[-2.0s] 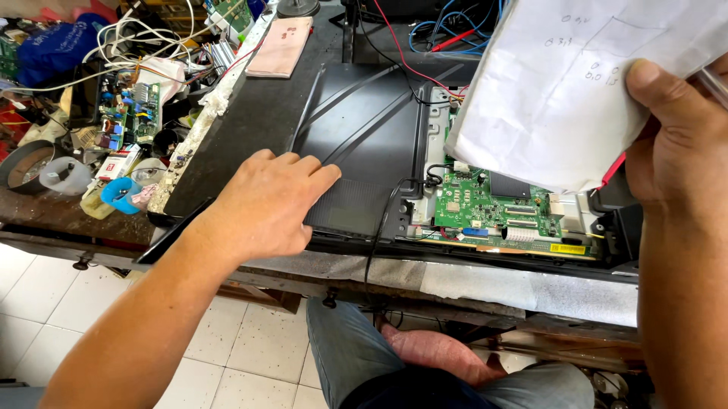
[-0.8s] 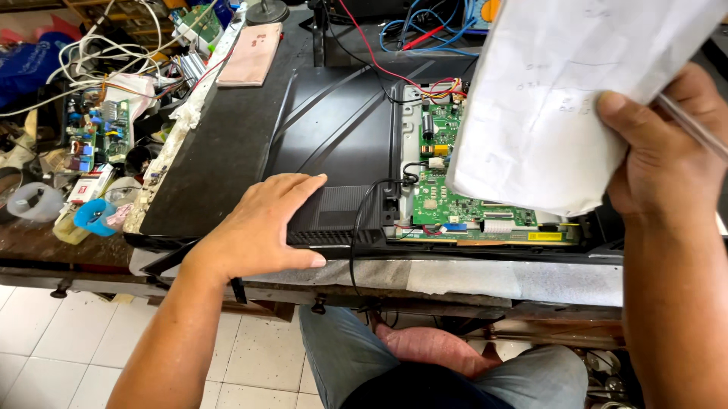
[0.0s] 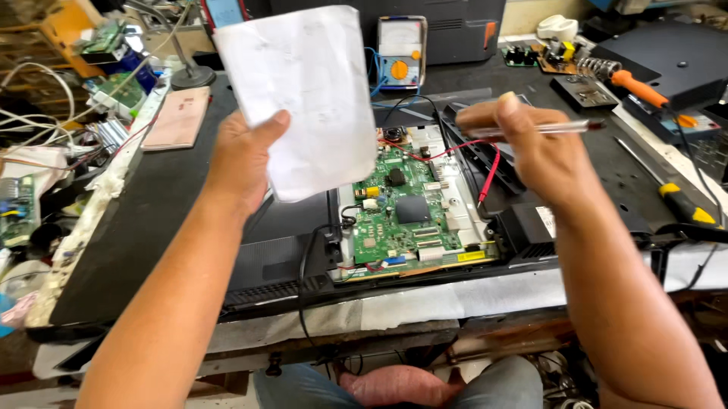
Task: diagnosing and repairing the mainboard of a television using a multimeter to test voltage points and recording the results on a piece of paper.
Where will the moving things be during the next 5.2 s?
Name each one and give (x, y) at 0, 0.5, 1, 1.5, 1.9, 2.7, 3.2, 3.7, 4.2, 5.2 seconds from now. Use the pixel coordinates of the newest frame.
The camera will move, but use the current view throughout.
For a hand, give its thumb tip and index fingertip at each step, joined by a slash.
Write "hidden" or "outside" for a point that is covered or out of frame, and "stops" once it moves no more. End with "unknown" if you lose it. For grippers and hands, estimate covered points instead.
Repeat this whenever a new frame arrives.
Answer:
white paper with handwritten notes: (301, 100) (296, 136) (283, 131) (273, 137) (282, 141) (288, 146) (292, 147) (291, 146) (293, 146) (284, 144)
clear ballpoint pen: (546, 128) (484, 169) (490, 155) (516, 86) (445, 126) (438, 135) (435, 139) (435, 136) (434, 137) (456, 144)
red multimeter test probe: (489, 180) (484, 180) (494, 179) (493, 105) (443, 139) (437, 147) (431, 152) (432, 150) (432, 151) (463, 155)
left hand: (292, 116)/(291, 98) (275, 146)/(276, 126) (264, 149)/(262, 124) (261, 147)/(257, 120) (275, 150)/(267, 124) (280, 151)/(272, 127) (268, 152)/(271, 128) (268, 151)/(272, 127) (268, 151)/(271, 129) (256, 148)/(257, 123)
right hand: (497, 99)/(466, 120) (470, 185)/(511, 192) (489, 175)/(507, 185) (488, 101)/(495, 103) (431, 137)/(434, 149) (424, 150)/(434, 161) (419, 155)/(431, 165) (421, 155)/(432, 165) (420, 155)/(432, 166) (446, 157)/(474, 169)

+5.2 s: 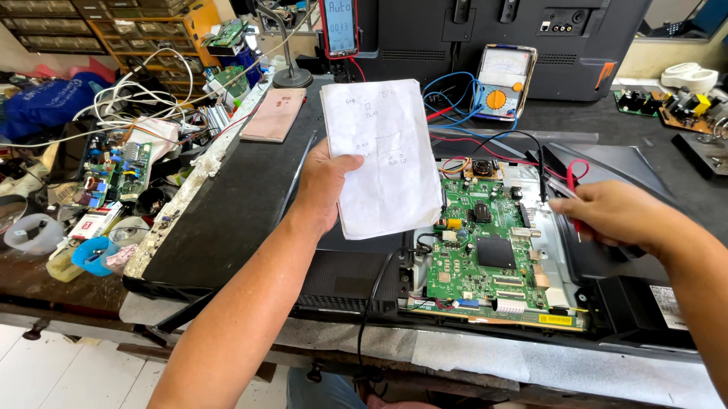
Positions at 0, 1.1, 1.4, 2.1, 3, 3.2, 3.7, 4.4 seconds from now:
white paper with handwritten notes: (382, 158) (353, 184) (361, 204) (354, 199) stops
clear ballpoint pen: (565, 191) (410, 135) (495, 109) (464, 116) (404, 172) stops
red multimeter test probe: (573, 204) (516, 217) stops
left hand: (361, 159)/(364, 134) (318, 177)/(297, 129) (338, 207)/(324, 170) (379, 233)/(379, 231) (367, 232)/(374, 226) (364, 236)/(376, 216) stops
right hand: (551, 202)/(583, 222) (407, 151)/(430, 172) (469, 97)/(459, 148) (423, 122)/(422, 129) (383, 185)/(382, 183) stops

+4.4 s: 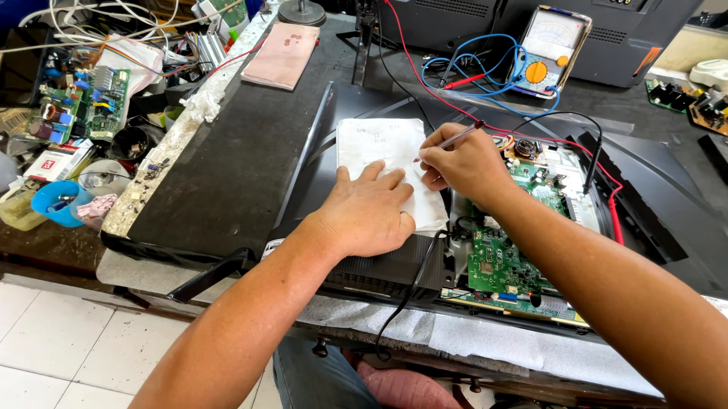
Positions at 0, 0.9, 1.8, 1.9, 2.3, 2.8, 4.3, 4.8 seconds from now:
clear ballpoint pen: (450, 141) (449, 143) (450, 143) (450, 141) (447, 144) (456, 136) (454, 139) outside
left hand: (401, 214)/(409, 190) (401, 214)/(410, 189) (400, 213)/(409, 189) (401, 213)/(409, 189) (404, 213)/(410, 185) (404, 214)/(410, 185) (404, 213)/(412, 185) (384, 175)/(350, 154)
right hand: (426, 155)/(420, 155) (426, 157)/(418, 156) (427, 160)/(419, 160) (428, 155)/(421, 155) (426, 151)/(421, 153) (430, 143)/(425, 142) (432, 146)/(427, 145) (683, 180)/(684, 192)

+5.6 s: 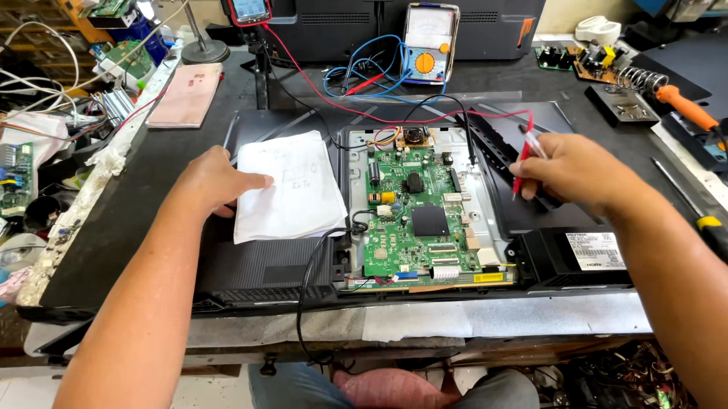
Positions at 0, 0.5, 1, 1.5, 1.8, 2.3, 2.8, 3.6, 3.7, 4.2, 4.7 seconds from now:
white paper with handwritten notes: (289, 186) (284, 175) (286, 175) (287, 181) (287, 181) (274, 149) (268, 142) (267, 143) (268, 146) (264, 139) (261, 136)
clear ballpoint pen: (536, 147) (482, 87) (498, 111) (495, 131) (502, 125) (503, 124) (505, 123) (496, 121) (499, 123) (494, 127) (494, 130)
red multimeter test probe: (522, 168) (468, 109) (478, 126) (477, 140) (483, 134) (487, 143) (486, 135) (478, 133) (482, 135) (475, 139) (472, 144)
left hand: (269, 181)/(224, 158) (261, 168)/(248, 155) (254, 162)/(250, 163) (257, 170)/(253, 177) (257, 173)/(251, 177) (239, 153)/(238, 138) (233, 147)/(231, 133) (237, 146)/(228, 133) (236, 146)/(226, 133) stops
right hand: (513, 167)/(522, 179) (459, 111)/(461, 107) (466, 122)/(472, 133) (466, 134)/(469, 144) (471, 131)/(473, 144) (473, 137)/(477, 149) (471, 128)/(475, 140) (470, 129)/(476, 142) (470, 128)/(477, 144) (463, 136)/(469, 142) (458, 139)/(466, 145)

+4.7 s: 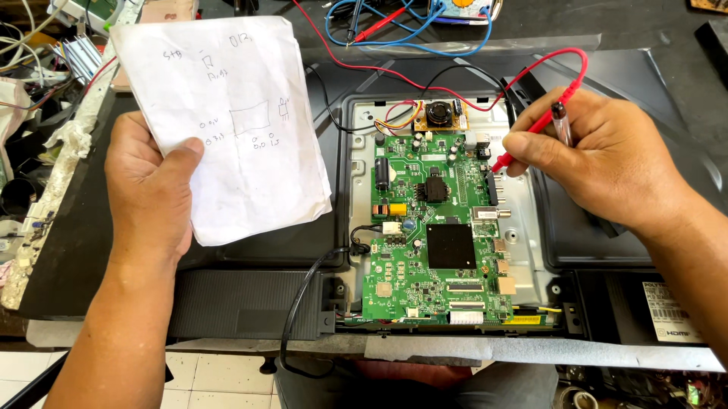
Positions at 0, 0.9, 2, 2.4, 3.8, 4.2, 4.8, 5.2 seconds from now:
white paper with handwritten notes: (227, 127) (218, 122) (221, 129) (229, 128) (268, 175) stops
clear ballpoint pen: (563, 128) (547, 162) (541, 175) (572, 198) (552, 207) (575, 197) (597, 190) (603, 184)
red multimeter test probe: (524, 141) (513, 165) (513, 204) (541, 218) (563, 217) (573, 217) (580, 208) (583, 199)
left hand: (192, 144)/(173, 127) (188, 145)/(161, 122) (181, 147)/(150, 99) (186, 148)/(170, 115) (220, 173)/(184, 153) (475, 374)/(452, 368) (489, 327)/(493, 348) (488, 326)/(487, 344)
right hand: (505, 137)/(515, 145) (497, 167)/(502, 173) (498, 195)/(506, 202) (521, 211)/(528, 221) (527, 212)/(563, 230) (544, 201)/(570, 224) (554, 188)/(581, 220) (553, 180)/(565, 215)

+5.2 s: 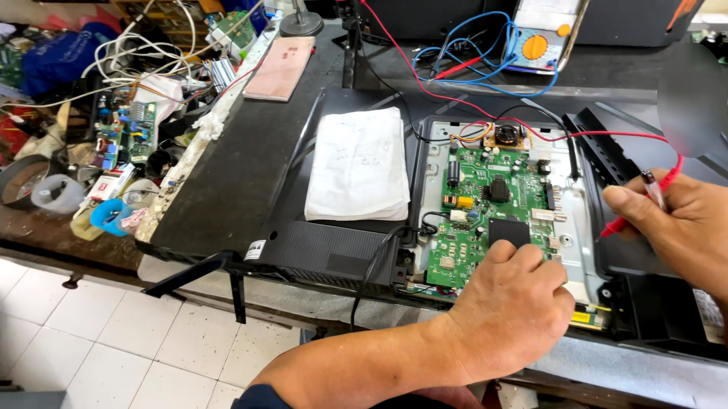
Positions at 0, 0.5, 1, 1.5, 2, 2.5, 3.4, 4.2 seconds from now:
clear ballpoint pen: (656, 195) (655, 192) (654, 194) (667, 157) (615, 104) (606, 133) (577, 152) (576, 157)
red multimeter test probe: (637, 208) (637, 208) (627, 209) (634, 174) (586, 126) (588, 150) (574, 166) (569, 173)
left hand: (542, 301)/(540, 313) (547, 300)/(545, 315) (401, 230)/(385, 224) (377, 231)/(369, 207) (396, 236)/(389, 216) (391, 234)/(393, 210) (394, 240)/(394, 213) (391, 238)/(389, 205)
right hand: (610, 189)/(620, 223) (611, 190)/(618, 212) (608, 193)/(600, 210) (615, 161)/(601, 176) (576, 121)/(566, 131) (575, 145)/(577, 159) (557, 163)/(565, 184) (554, 168)/(561, 203)

